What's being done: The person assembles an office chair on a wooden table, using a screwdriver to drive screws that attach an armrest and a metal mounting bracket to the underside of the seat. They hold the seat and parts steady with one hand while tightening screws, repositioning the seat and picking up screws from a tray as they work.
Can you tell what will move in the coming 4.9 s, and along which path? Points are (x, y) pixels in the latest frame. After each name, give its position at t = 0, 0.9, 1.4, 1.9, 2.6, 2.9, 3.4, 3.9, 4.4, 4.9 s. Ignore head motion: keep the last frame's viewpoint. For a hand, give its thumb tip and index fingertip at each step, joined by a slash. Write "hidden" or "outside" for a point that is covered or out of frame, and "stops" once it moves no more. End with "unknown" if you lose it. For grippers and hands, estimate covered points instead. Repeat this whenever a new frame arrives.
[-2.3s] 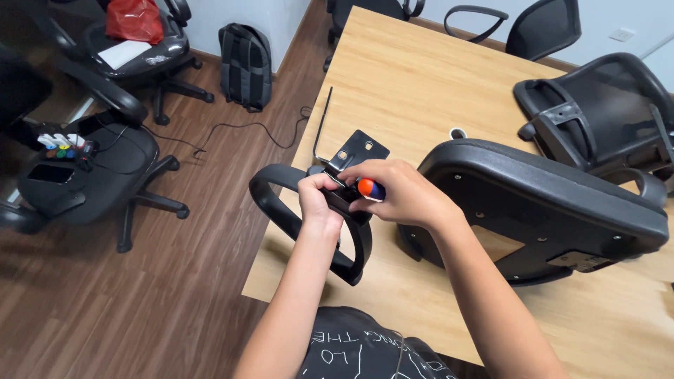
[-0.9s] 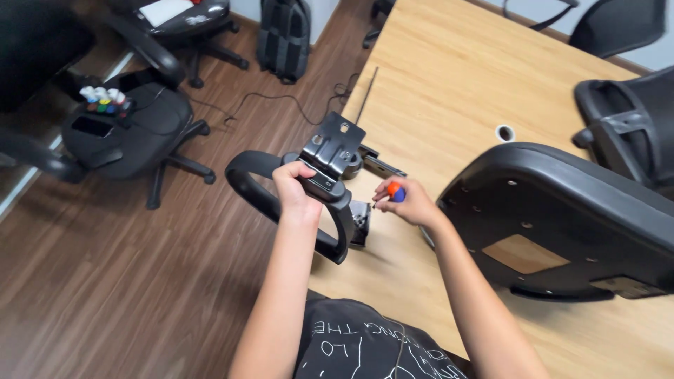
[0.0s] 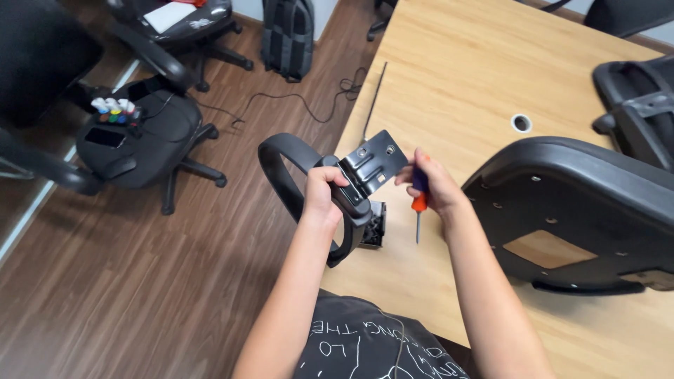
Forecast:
orange and blue screwdriver: (419, 196) (427, 217) (415, 225) (413, 230) (421, 187) (424, 169) (433, 156) (456, 123) (607, 153) outside
black loop armrest: (311, 197) (310, 173) (318, 161) (374, 93) (424, 75) (425, 90) (413, 110) (409, 112) (452, 126) (452, 126)
flat metal mounting bracket: (374, 162) (405, 175) (397, 191) (394, 192) (392, 186) stops
left hand: (340, 177)/(341, 171) (339, 149)/(340, 156) (348, 152)/(345, 156) (405, 134)/(399, 113) (419, 138)/(437, 112) (414, 151)/(435, 130) (404, 159)/(422, 145) (410, 167)/(423, 143) (563, 110)/(571, 111) outside
right hand: (413, 153)/(402, 161) (421, 180)/(424, 185) (408, 196)/(410, 197) (404, 206)/(403, 210) (412, 156)/(415, 156) (424, 160)/(436, 145) (432, 145)/(450, 133) (444, 120)/(467, 97) (590, 150)/(630, 124) outside

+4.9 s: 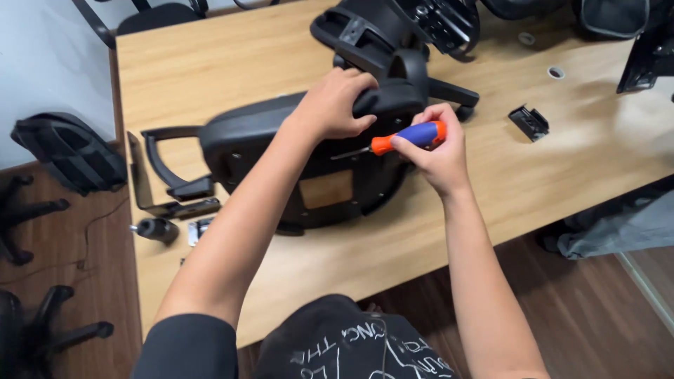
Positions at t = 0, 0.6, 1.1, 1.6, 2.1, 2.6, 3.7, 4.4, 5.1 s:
orange and blue screwdriver: (400, 140) (397, 195) (390, 196) (390, 192) (389, 192) (390, 191) (387, 187) (377, 186) (382, 181)
black chair seat with armrest: (316, 156) (271, 149) (277, 150) (275, 149) stops
left hand: (371, 115)/(372, 88) (371, 112)/(370, 72) stops
right hand: (393, 139)/(421, 123) (406, 187)/(388, 185) (393, 185)/(381, 180) (392, 183)/(379, 178) (391, 182)/(380, 179) (392, 182)/(380, 178) (388, 175)/(367, 180) (373, 180)/(371, 198) (377, 182)/(376, 191)

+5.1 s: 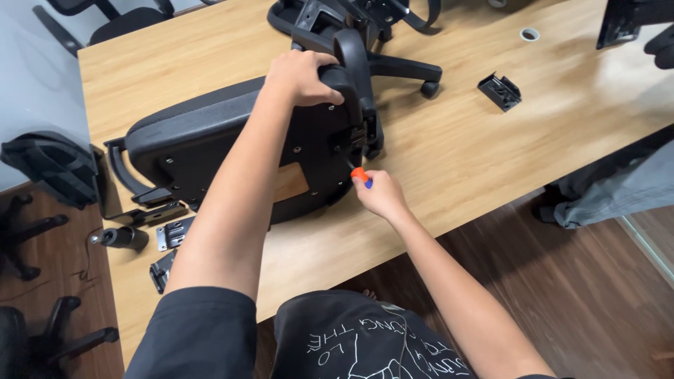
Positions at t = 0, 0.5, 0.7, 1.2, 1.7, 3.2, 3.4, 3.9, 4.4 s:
orange and blue screwdriver: (360, 176) (360, 179) (364, 186) (362, 188) (360, 188) (351, 200) (352, 195) (353, 197) (358, 192)
left hand: (334, 102)/(331, 65) (335, 104)/(331, 66) (336, 104)/(332, 67) (338, 105)/(334, 67) (338, 100)/(330, 67) (354, 184)/(361, 193) (357, 183)/(357, 196) (358, 183)/(355, 194) (349, 190)/(357, 189)
right hand: (354, 178)/(356, 187) (354, 181)/(355, 185) (370, 172)/(355, 188) (366, 175)/(352, 180) (364, 176)/(351, 180) (337, 177)/(337, 182) (339, 172)/(339, 177) (341, 172)/(341, 175) (348, 172)/(345, 169)

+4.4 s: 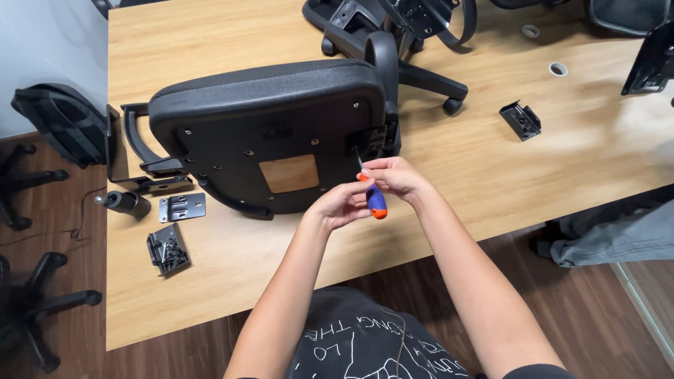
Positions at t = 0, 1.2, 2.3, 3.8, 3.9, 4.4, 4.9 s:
orange and blue screwdriver: (372, 191) (371, 188) (368, 183) (303, 202) (288, 206) (245, 208) (241, 197)
small dark screw: hidden hidden hidden (235, 205) (224, 215) (186, 235) hidden
left hand: (363, 187)/(372, 187) (365, 190)/(377, 177) (360, 156)/(367, 152) (240, 205)/(233, 201) (231, 213)/(225, 209) (190, 236)/(184, 236) (189, 243)/(183, 243)
right hand: (365, 169)/(361, 167) (366, 171)/(356, 183) (374, 175)/(360, 184) (305, 216)/(303, 209) (290, 219)/(290, 209) (243, 219)/(248, 207) (241, 208)/(242, 197)

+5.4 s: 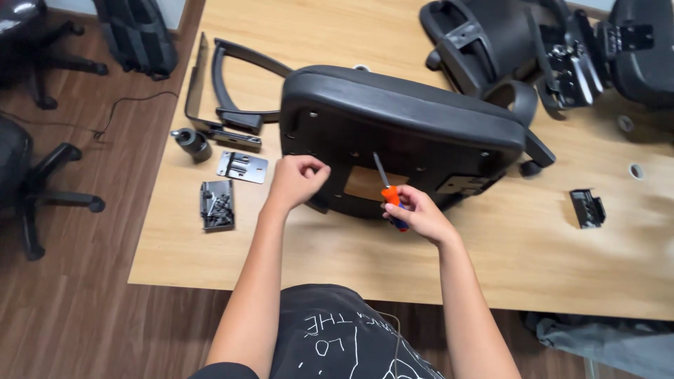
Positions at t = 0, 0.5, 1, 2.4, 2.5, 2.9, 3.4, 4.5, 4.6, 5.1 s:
orange and blue screwdriver: (392, 197) (462, 219) (484, 230) (492, 225) (491, 225) (495, 224) (489, 220) (505, 221) (501, 220) (498, 222)
black chair seat with armrest: (398, 142) (398, 142) (405, 156) (384, 144) (384, 144) (382, 144) (379, 145) stops
left hand: (327, 170)/(323, 170) (468, 179)/(475, 164) (541, 144)/(555, 102) (519, 142)/(512, 105) (518, 143)/(511, 106) (518, 144)/(511, 107) stops
right hand: (387, 206)/(385, 196) (460, 218)/(449, 212) (485, 220)/(475, 223) (493, 217)/(476, 217) (494, 216)/(476, 217) (499, 212)/(477, 213) (488, 204)/(474, 216) (513, 210)/(493, 208) (514, 210)/(491, 205) (510, 215)/(486, 208)

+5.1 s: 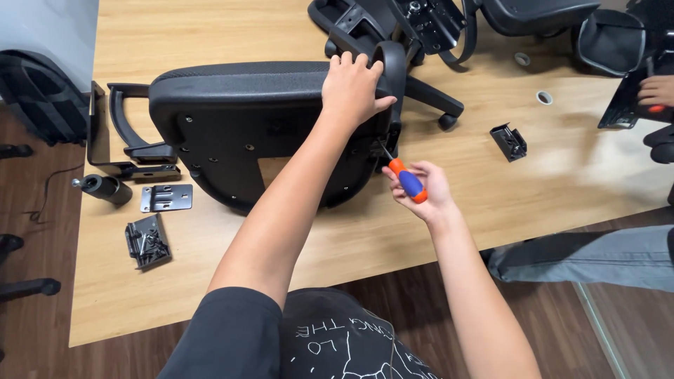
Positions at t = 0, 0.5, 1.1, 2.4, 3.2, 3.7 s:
orange and blue screwdriver: (403, 175) (394, 172) (400, 172) (390, 164) (387, 164) (377, 146)
black chair seat with armrest: (272, 135) (273, 134) (275, 130) (264, 130) (264, 130) (258, 122)
left hand: (392, 102)/(375, 67) (393, 102)/(376, 66) (395, 98)/(377, 66) (386, 149)/(388, 155) (382, 146)/(380, 156) (332, 75)/(305, 33)
right hand: (409, 164)/(391, 165) (393, 173)/(387, 166) (394, 180)/(395, 163) (387, 174)/(391, 172) (388, 168)/(382, 173) (374, 152)/(379, 145)

